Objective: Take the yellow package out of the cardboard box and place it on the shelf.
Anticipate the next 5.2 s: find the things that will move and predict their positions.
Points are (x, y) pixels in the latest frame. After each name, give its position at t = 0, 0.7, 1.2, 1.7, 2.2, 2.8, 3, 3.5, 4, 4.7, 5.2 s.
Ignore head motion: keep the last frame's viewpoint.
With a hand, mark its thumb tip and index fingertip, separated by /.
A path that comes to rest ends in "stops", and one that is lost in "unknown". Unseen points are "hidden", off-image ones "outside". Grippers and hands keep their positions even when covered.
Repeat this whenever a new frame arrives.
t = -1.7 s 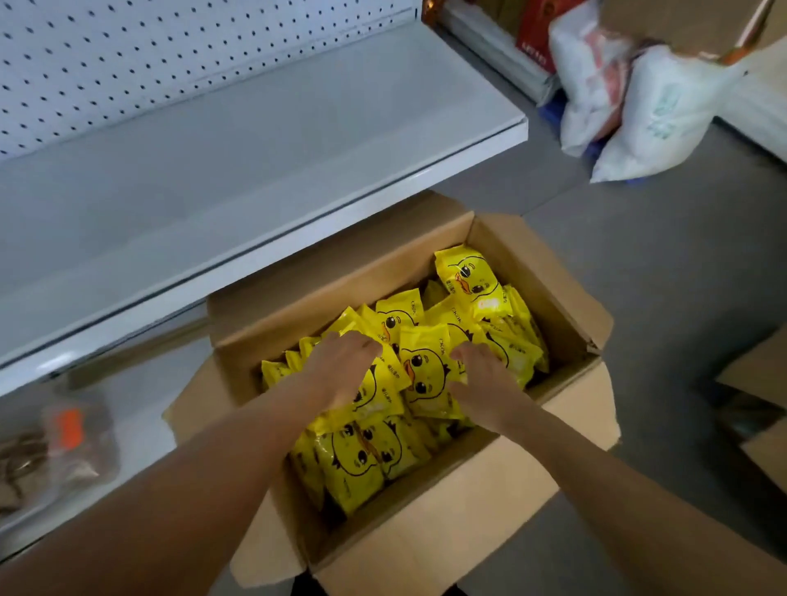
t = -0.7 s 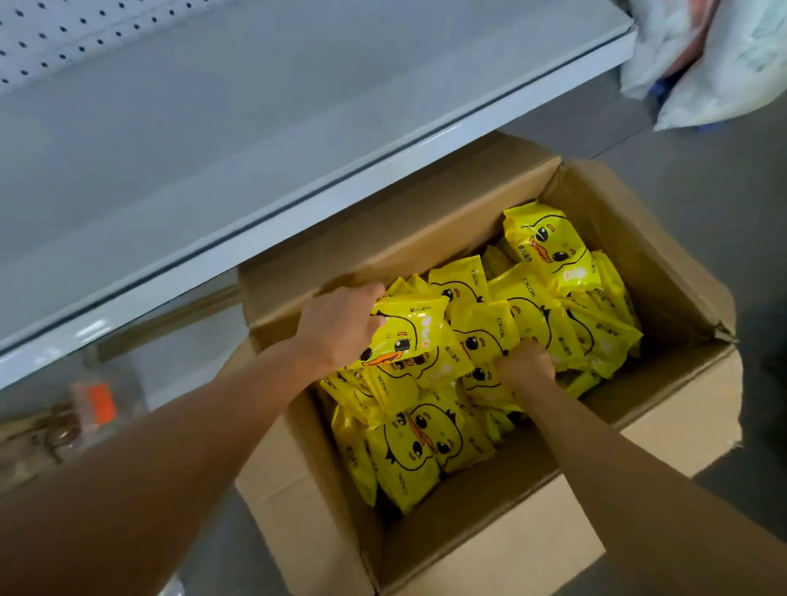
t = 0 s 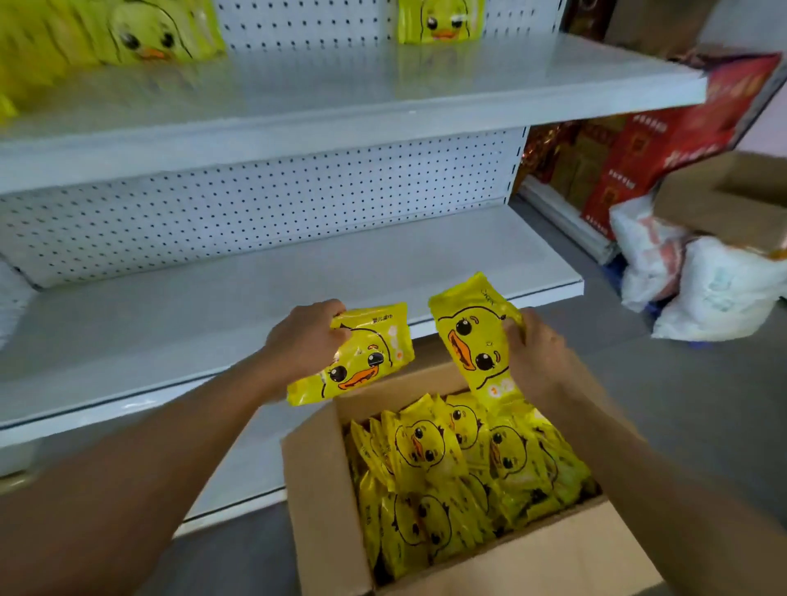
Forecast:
yellow duck wipes pack: (357, 356) (26, 176) outside outside outside hidden hidden hidden hidden hidden hidden
yellow duck wipes pack: (480, 340) (228, 106) (60, 64) outside outside outside stops
left hand: (348, 325)/(345, 321) outside outside outside outside outside outside (341, 252)/(347, 234) (418, 411)/(425, 396) (436, 437)/(451, 418) (423, 421)/(435, 419)
right hand: (513, 316)/(517, 323) (250, 38)/(271, 75) outside/(69, 17) outside outside outside (24, 105)/(10, 25) (422, 317)/(423, 264) (510, 443)/(516, 412) (483, 436)/(494, 416) (469, 421)/(477, 422)

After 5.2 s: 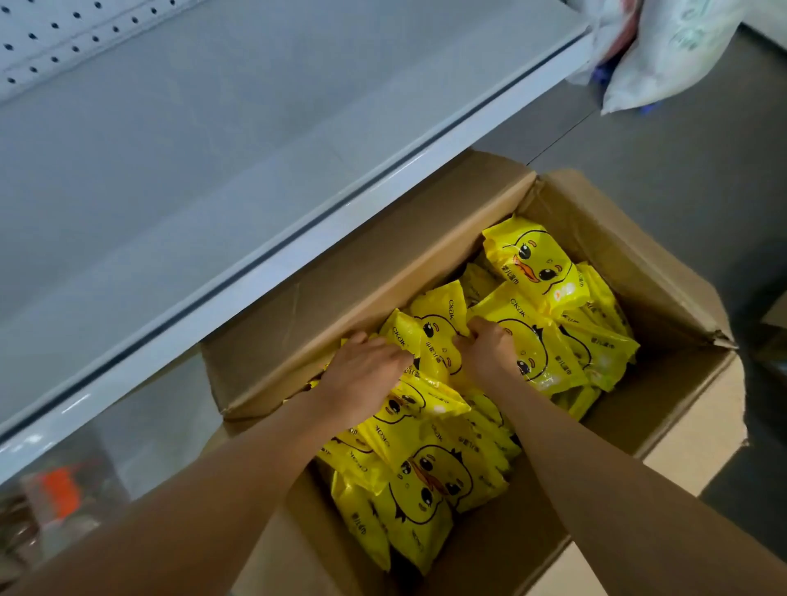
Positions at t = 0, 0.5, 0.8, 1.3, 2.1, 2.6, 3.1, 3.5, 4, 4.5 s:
yellow duck wipes pack: (403, 344) (395, 395) (358, 384) hidden hidden hidden hidden hidden hidden hidden
yellow duck wipes pack: (440, 326) (545, 272) (780, 164) hidden hidden hidden hidden hidden hidden hidden
left hand: (393, 368)/(410, 355) (366, 367)/(368, 323) (304, 338)/(306, 328) unknown
right hand: (457, 334)/(466, 328) (601, 240)/(589, 255) outside unknown

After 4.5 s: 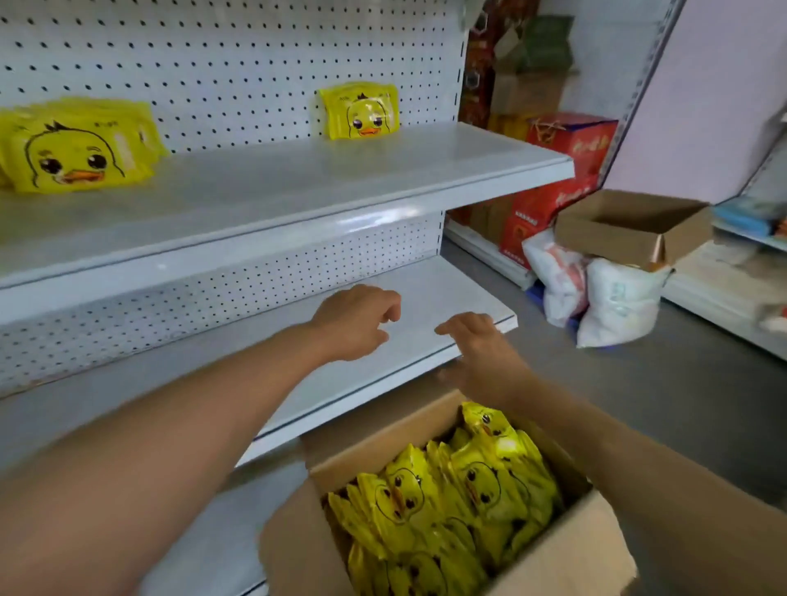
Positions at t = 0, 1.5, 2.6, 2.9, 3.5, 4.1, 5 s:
yellow duck wipes pack: (412, 485) (429, 461) (402, 463) (360, 426) (151, 244) (74, 161) (7, 129)
yellow duck wipes pack: (488, 424) (486, 424) (476, 404) (459, 361) (293, 190) (159, 157) (76, 173)
left hand: (387, 330)/(395, 315) (417, 482)/(419, 477) (402, 438)/(401, 435) (359, 391)/(353, 395) (145, 204)/(148, 195) (72, 135)/(75, 112) outside
right hand: (435, 373)/(435, 326) (499, 424)/(513, 423) (489, 389)/(497, 390) (471, 330)/(486, 344) (291, 126)/(319, 154) (150, 113)/(185, 134) (54, 146)/(77, 107)

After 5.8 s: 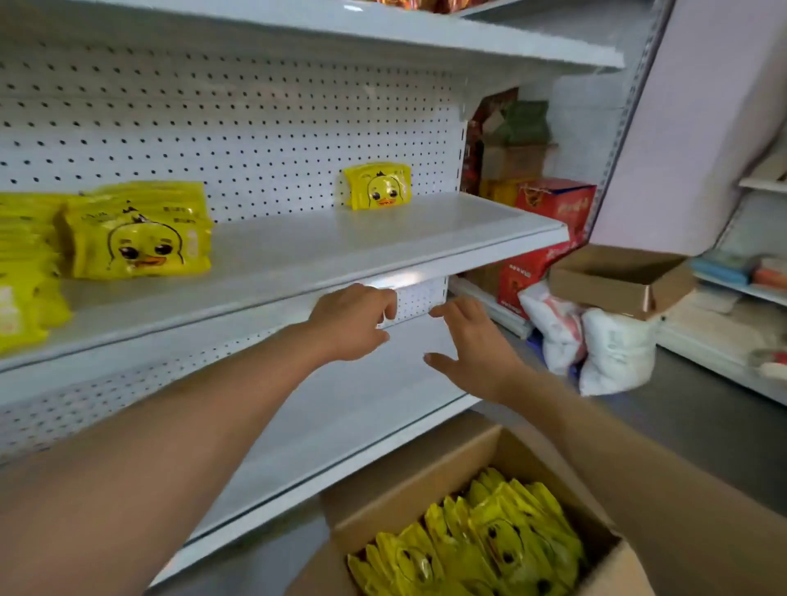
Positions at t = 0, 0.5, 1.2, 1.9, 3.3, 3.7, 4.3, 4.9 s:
yellow duck wipes pack: hidden hidden (467, 506) (497, 519) (494, 466) (428, 416) (266, 325) (31, 213)
yellow duck wipes pack: (507, 541) (507, 541) (505, 531) (566, 489) (577, 454) (541, 387) (405, 275) (163, 245)
left hand: (391, 328)/(394, 311) (457, 486)/(466, 474) (463, 519)/(467, 504) (493, 504)/(502, 495) (485, 443)/(484, 439) (423, 393)/(421, 391) (232, 278)/(234, 283) outside
right hand: (422, 352)/(431, 306) (535, 503)/(540, 467) (515, 541)/(540, 531) (587, 490)/(595, 485) (601, 449)/(598, 450) (560, 372)/(557, 370) (437, 247)/(429, 245) (190, 219)/(185, 219)

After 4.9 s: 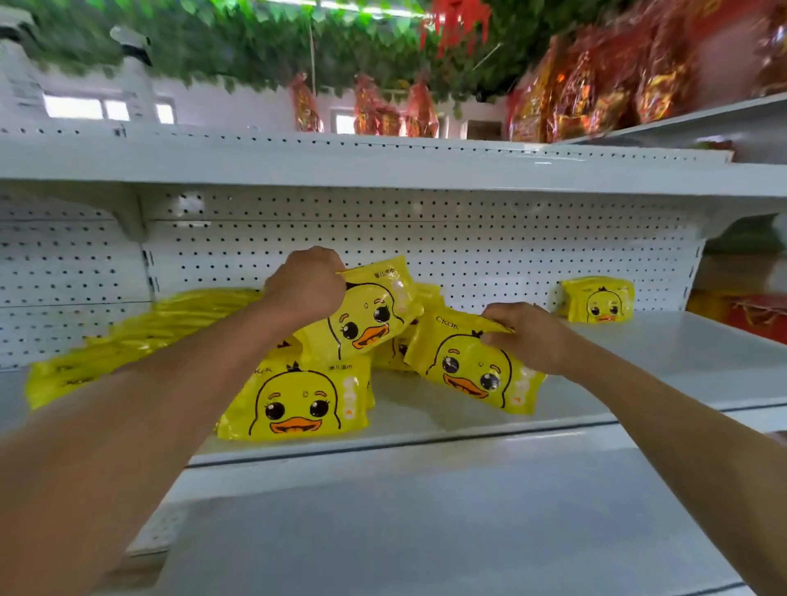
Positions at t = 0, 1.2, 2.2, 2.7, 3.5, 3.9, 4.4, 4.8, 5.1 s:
yellow duck wipes pack: (360, 313) (437, 355) (428, 367) stops
yellow duck wipes pack: (473, 362) hidden (435, 333) hidden hidden hidden hidden hidden hidden
left hand: (333, 273)/(340, 266) (427, 318)/(434, 315) (593, 407)/(606, 378) outside outside outside outside outside outside
right hand: (481, 336)/(489, 340) (525, 367)/(541, 328) (663, 493)/(671, 430) outside outside outside outside outside outside

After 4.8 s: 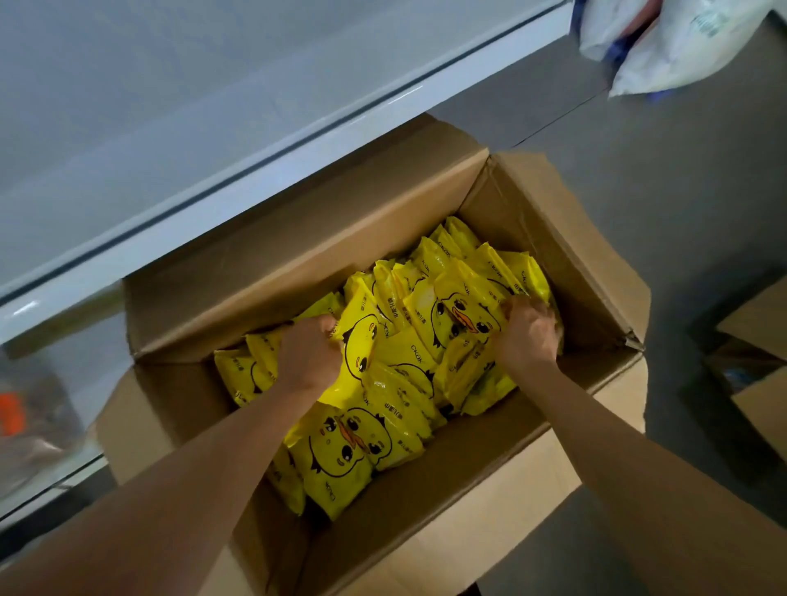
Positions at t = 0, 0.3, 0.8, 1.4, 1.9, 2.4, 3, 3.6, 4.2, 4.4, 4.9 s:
yellow duck wipes pack: (353, 344) (364, 340) (352, 340) outside hidden hidden hidden hidden hidden hidden hidden
yellow duck wipes pack: (471, 307) (463, 304) (471, 292) outside hidden hidden hidden hidden hidden hidden hidden
left hand: (338, 339)/(335, 346) (336, 334)/(330, 344) (329, 320)/(324, 320) outside unknown
right hand: (503, 334)/(508, 306) (494, 313)/(498, 301) (503, 283)/(509, 286) unknown

